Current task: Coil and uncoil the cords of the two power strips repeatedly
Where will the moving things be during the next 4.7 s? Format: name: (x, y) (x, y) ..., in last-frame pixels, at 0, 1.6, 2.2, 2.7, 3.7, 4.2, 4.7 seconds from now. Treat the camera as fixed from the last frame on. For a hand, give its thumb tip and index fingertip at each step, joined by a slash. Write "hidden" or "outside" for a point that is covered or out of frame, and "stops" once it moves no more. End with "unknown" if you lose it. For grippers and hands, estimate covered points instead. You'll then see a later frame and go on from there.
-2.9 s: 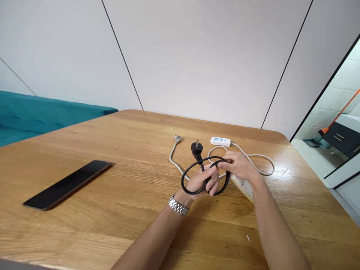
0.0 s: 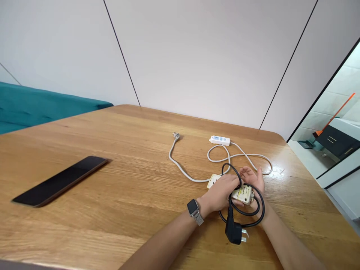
cream power strip with black cord: (236, 192) (247, 198) (251, 218) (245, 226) (261, 227) (256, 229) (260, 227)
left hand: (245, 203)/(243, 190) (229, 169)/(230, 172) (229, 168)/(237, 173) unknown

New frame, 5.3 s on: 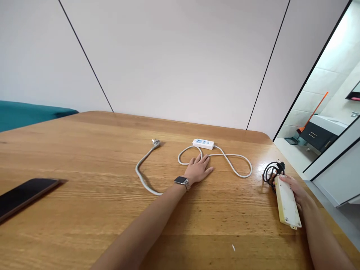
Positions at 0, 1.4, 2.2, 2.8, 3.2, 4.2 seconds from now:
cream power strip with black cord: (287, 201) (273, 177) stops
white power strip with grey cord: (203, 143) (190, 144) (189, 144) (192, 147) (190, 151) (197, 155)
left hand: (213, 168)/(211, 159) (205, 195)/(205, 196) (151, 162)/(149, 166) unknown
right hand: (277, 176)/(274, 175) (215, 176)/(216, 171) (201, 203)/(214, 201) (204, 186)/(213, 192) (201, 150)/(209, 161) (165, 198)/(167, 186)

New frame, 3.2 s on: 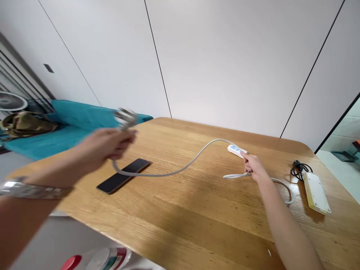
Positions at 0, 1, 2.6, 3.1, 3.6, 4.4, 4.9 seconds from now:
white power strip with grey cord: (237, 151) (242, 155) (252, 160) (268, 174) (258, 171) stops
left hand: (147, 141)/(139, 143) (189, 124)/(185, 129) (154, 128)/(149, 141) (202, 174)/(193, 180) (206, 156)/(208, 168) (218, 162)/(208, 176) (146, 107)/(157, 114)
right hand: (239, 151)/(245, 162) (210, 186)/(211, 177) (247, 156)/(248, 159) (238, 155)/(239, 160) (223, 165)/(224, 175) (219, 183)/(226, 194) (226, 200)/(226, 201)

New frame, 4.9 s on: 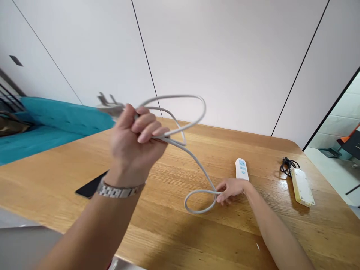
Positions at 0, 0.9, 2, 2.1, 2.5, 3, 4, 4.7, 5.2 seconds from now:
white power strip with grey cord: (242, 170) (250, 152) (237, 159) (237, 157) (235, 175) (238, 150) (214, 156) (206, 154) (213, 164)
right hand: (216, 200)/(217, 200) (239, 157)/(240, 159) (220, 156)/(220, 177) (223, 154)/(223, 174) (237, 145)/(235, 160) (245, 153)/(246, 163) (235, 154)/(244, 165) (264, 142)/(254, 150) unknown

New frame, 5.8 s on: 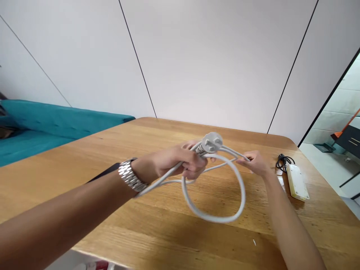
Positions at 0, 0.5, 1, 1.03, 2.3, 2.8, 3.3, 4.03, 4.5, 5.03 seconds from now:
white power strip with grey cord: (280, 181) (277, 181) (249, 166) (250, 166) (256, 158) (265, 155) stops
left hand: (204, 163)/(211, 162) (211, 170)/(209, 170) unknown
right hand: (236, 160)/(245, 168) (258, 155)/(266, 161) (257, 142)/(258, 147) (258, 143)/(258, 148) (244, 169)/(241, 167) (213, 199)/(222, 206) (220, 196)/(229, 202) (225, 191)/(232, 197) (225, 191)/(228, 197) (224, 190)/(228, 197)

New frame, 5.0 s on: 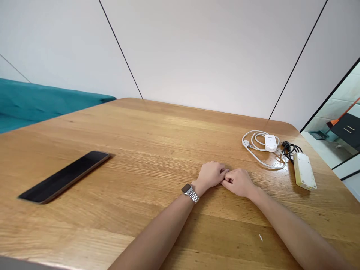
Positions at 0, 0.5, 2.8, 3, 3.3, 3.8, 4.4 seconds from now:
right hand: (224, 180)/(228, 187) (224, 180)/(228, 187) (266, 133)/(261, 140) (250, 150)/(251, 156) (253, 157)/(254, 157) (256, 139)/(254, 137) (249, 153)/(248, 145)

